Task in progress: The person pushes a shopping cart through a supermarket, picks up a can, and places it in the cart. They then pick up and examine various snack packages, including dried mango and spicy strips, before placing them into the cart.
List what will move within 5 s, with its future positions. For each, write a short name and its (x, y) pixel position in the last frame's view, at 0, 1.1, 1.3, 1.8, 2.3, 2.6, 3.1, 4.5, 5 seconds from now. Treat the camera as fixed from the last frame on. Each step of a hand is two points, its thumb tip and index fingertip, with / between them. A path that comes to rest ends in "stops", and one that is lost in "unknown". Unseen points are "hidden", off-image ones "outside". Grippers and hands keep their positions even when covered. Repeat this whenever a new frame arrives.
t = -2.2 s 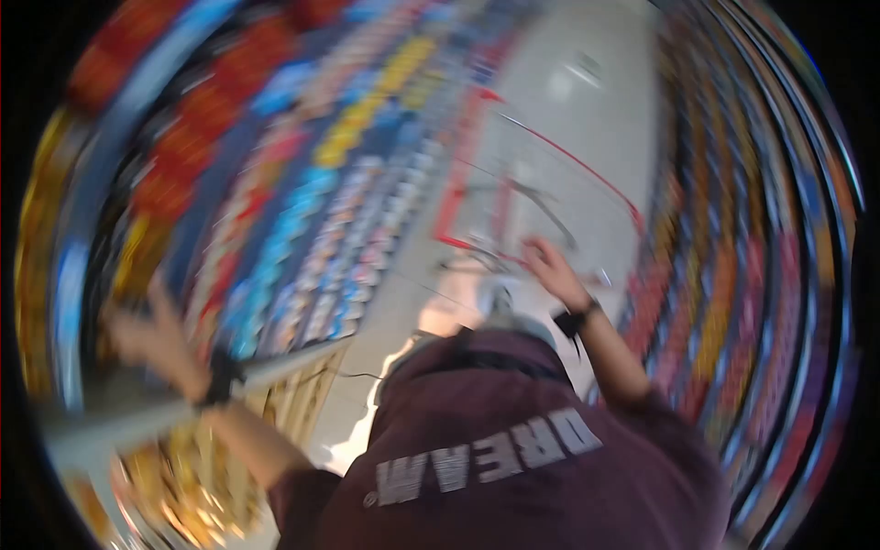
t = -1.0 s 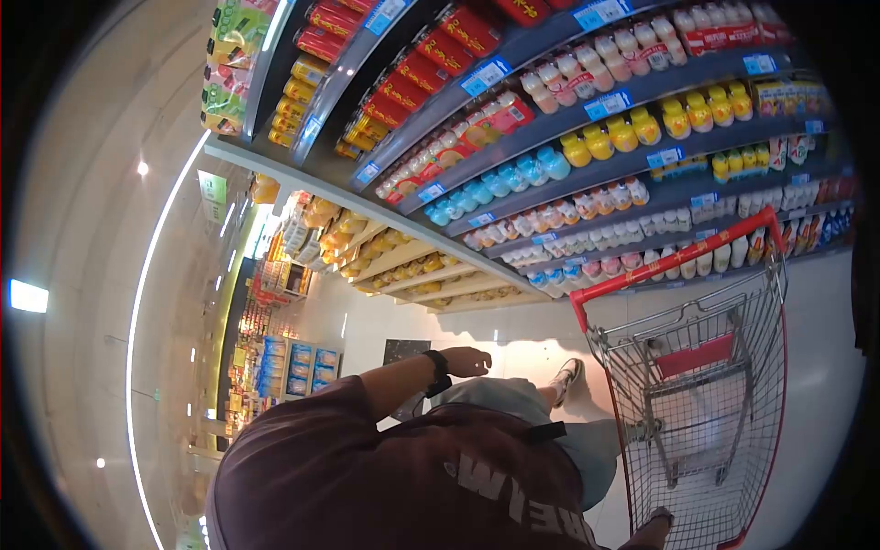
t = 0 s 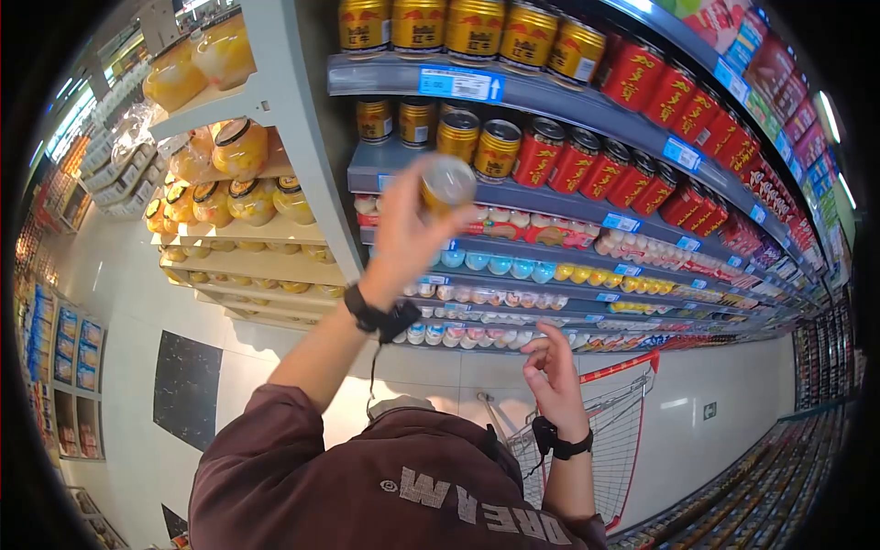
red-trimmed wire shopping cart: (598, 440) (590, 453) (602, 459) (604, 502) (674, 483) (706, 471) (742, 443) (793, 397) (802, 393)
left hand: (475, 222)/(440, 167) (533, 381)/(560, 366) (564, 405)/(588, 398) (590, 433)/(597, 423) (643, 466)/(652, 451) (671, 448)/(682, 440) (723, 431)/(730, 421) (785, 388)/(786, 385) (795, 384)/(796, 381)
right hand: (525, 370)/(540, 329) (516, 425)/(528, 424) (500, 445)/(513, 440) (515, 490)/(516, 486) (613, 533)/(615, 524) (652, 526)/(656, 525) (710, 490)/(716, 489) (781, 423)/(783, 420) (793, 413)/(795, 412)

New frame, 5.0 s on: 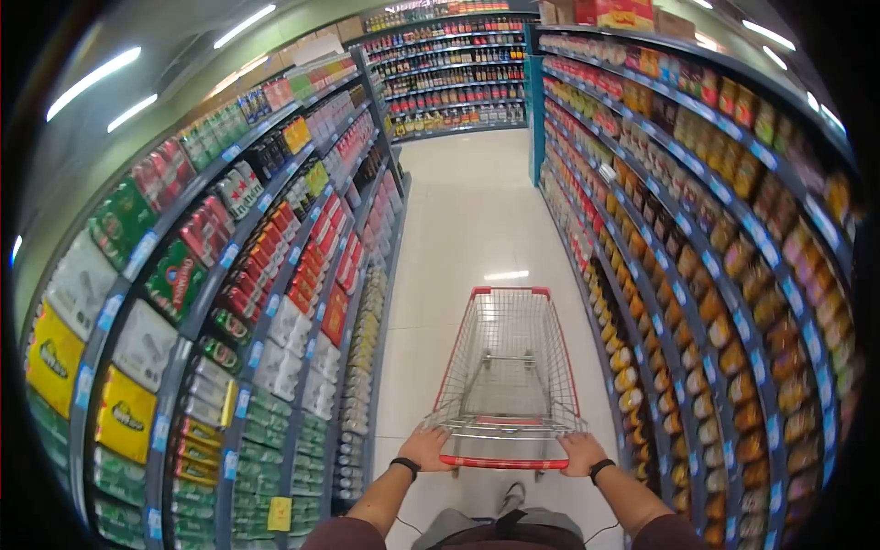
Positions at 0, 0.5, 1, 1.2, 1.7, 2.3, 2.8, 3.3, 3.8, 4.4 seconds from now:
red-trimmed wire shopping cart: (505, 374) (488, 243) (484, 188) (480, 166) (463, 136) (478, 115) (482, 103) (490, 94) (513, 92) (539, 92)
left hand: (454, 465)/(448, 429) (465, 295)/(458, 277) (469, 220)/(462, 210) (468, 195)/(461, 188) (453, 154)/(447, 151) (459, 127)/(458, 124) (465, 112)/(464, 110) (471, 99)/(472, 98) (489, 95)/(493, 94) (518, 93)/(522, 93)
right hand: (563, 467)/(561, 436) (548, 299)/(540, 277) (535, 221)/(528, 210) (524, 191)/(518, 184) (496, 152)/(492, 147) (493, 127)/(493, 125) (494, 112)/(494, 109) (493, 103)/(496, 101) (506, 98)/(510, 98) (532, 97)/(536, 96)

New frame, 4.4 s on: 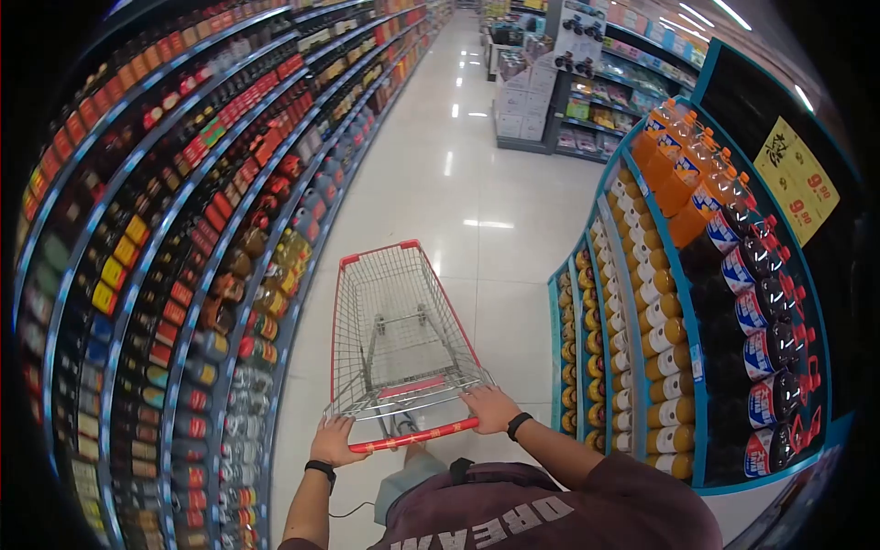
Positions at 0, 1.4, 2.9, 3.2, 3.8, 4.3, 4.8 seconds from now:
red-trimmed wire shopping cart: (399, 344) (397, 115) (428, 59) (432, 55) (433, 45) (438, 41) (441, 35)
left hand: (371, 453)/(351, 417) (369, 140)/(368, 133) (411, 68)/(411, 67) (417, 62)/(416, 61) (422, 51)/(421, 50) (425, 45)/(422, 46) (430, 40)/(427, 40)
right hand: (479, 422)/(465, 393) (419, 139)/(418, 131) (438, 69)/(439, 67) (441, 64)/(441, 62) (443, 51)/(443, 50) (445, 45)/(445, 45) (448, 39)/(447, 38)

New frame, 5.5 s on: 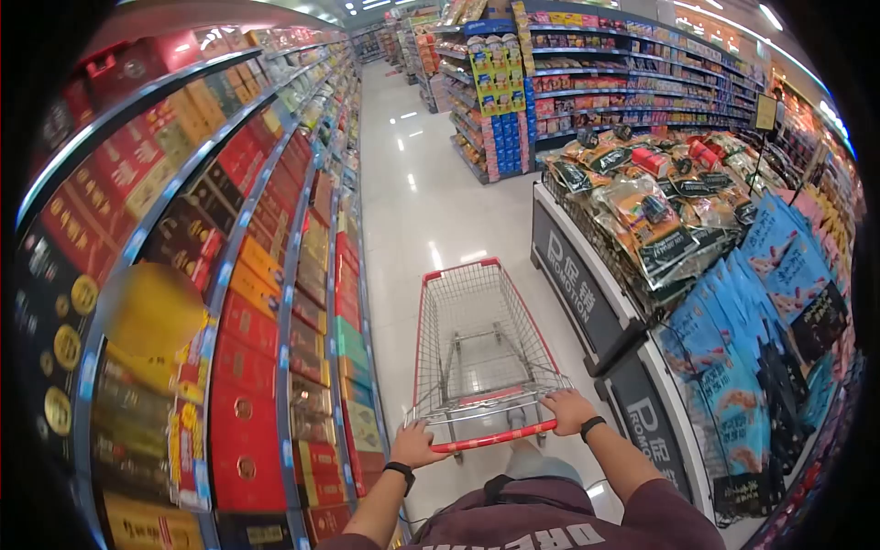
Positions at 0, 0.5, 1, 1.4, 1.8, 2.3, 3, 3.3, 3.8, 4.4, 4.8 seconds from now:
red-trimmed wire shopping cart: (478, 355) (442, 217) (418, 152) (415, 129) (403, 110) (399, 96) (408, 83) (410, 80) (407, 79) (392, 75) (382, 73)
left hand: (447, 454)/(427, 441) (428, 283)/(412, 282) (409, 186)/(400, 190) (402, 155)/(396, 158) (394, 129)/(390, 132) (389, 112)/(386, 113) (394, 96)/(391, 97) (397, 91)/(393, 93) (395, 87)/(393, 89) (385, 82)/(384, 84) (379, 80)/(377, 82)
right hand: (552, 428)/(541, 400) (506, 256)/(494, 242) (463, 169)/(456, 163) (448, 141)/(443, 136) (430, 116)/(425, 115) (420, 101)/(419, 100) (417, 88)/(421, 90) (418, 85)/(422, 86) (416, 81)/(419, 81) (404, 75)/(406, 76) (395, 74)/(397, 74)

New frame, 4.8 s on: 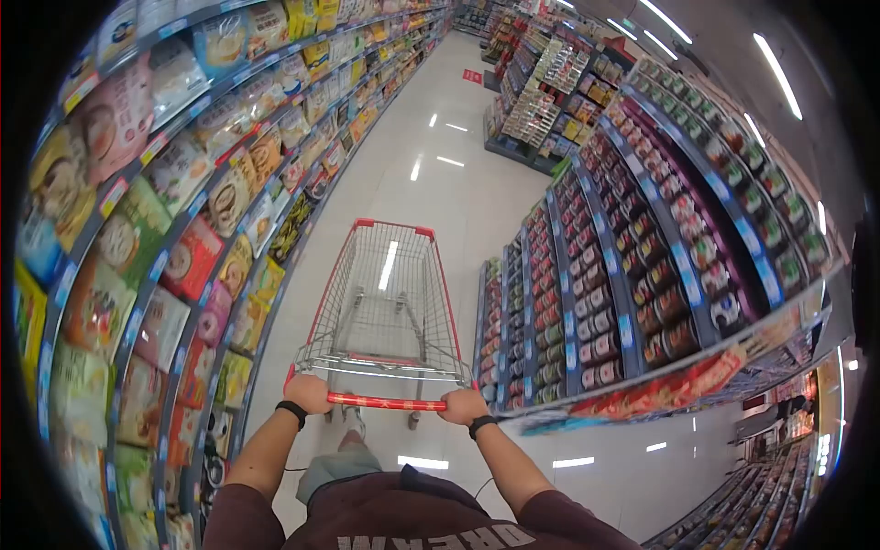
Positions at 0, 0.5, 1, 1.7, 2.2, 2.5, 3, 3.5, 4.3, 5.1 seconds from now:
red-trimmed wire shopping cart: (385, 313) (428, 213) (460, 159) (513, 137) (560, 148) (576, 155) (593, 161) (607, 174) (641, 193) (653, 207)
left hand: (332, 403)/(321, 400) (376, 238)/(365, 237) (419, 162)/(413, 162) (477, 122)/(474, 119) (530, 123)/(529, 121) (551, 128)/(550, 126) (572, 132)/(571, 131) (594, 144)/(595, 144) (623, 163)/(621, 168) (636, 168)/(635, 171)
right hand: (440, 410)/(450, 408) (454, 269)/(460, 273) (481, 189)/(484, 193) (513, 144)/(515, 147) (551, 146)/(552, 150) (567, 149)/(568, 152) (578, 142)/(579, 144) (590, 148)/(589, 153) (619, 178)/(617, 180) (660, 181)/(663, 182)

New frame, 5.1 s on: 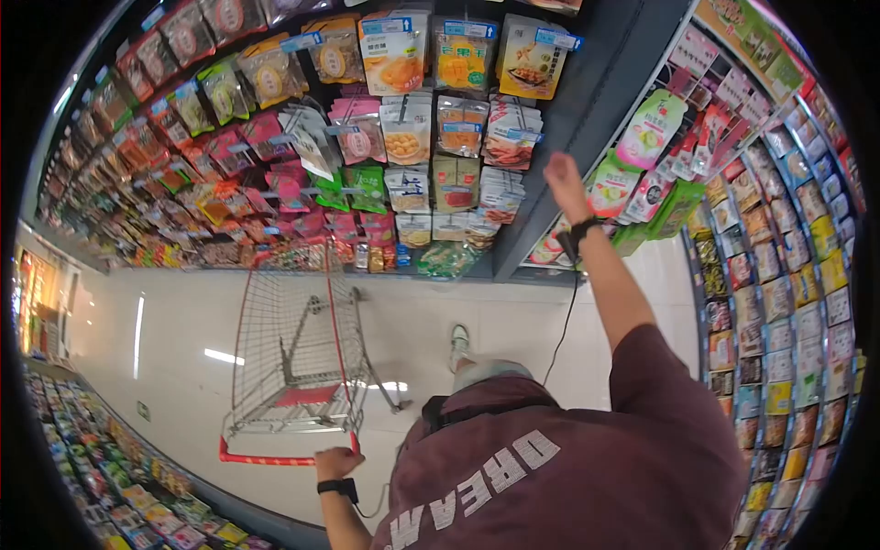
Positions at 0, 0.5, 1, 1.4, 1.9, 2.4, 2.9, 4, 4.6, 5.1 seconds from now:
red-trimmed wire shopping cart: (296, 357) (293, 351) (264, 332) stops
yellow and white snack pouch: (531, 59) (545, 43) (559, 37) (503, 60) (476, 85) (428, 81) (294, 178) (297, 253) stops
yellow and white snack pouch: hidden hidden hidden (553, 29) (553, 29) (553, 29) (553, 29) (553, 16) (553, 1) (445, 30)
left hand: (363, 460)/(351, 458) (356, 482)/(347, 478) (346, 337)/(338, 346) (494, 83)/(469, 77) (481, 104)/(451, 88) (440, 102)/(430, 101) (298, 187)/(299, 192) (301, 321)/(304, 329) (306, 233)/(305, 229) (444, 38)/(449, 38)
right hand: (545, 171)/(552, 155) (543, 70)/(537, 77) (570, 76)/(563, 74) (528, 104)/(519, 102) (498, 100)/(482, 98) (481, 64)/(480, 58) (460, 112)/(454, 110) (564, 38)/(560, 69) (563, 20)/(551, 20) (464, 89)/(472, 74)

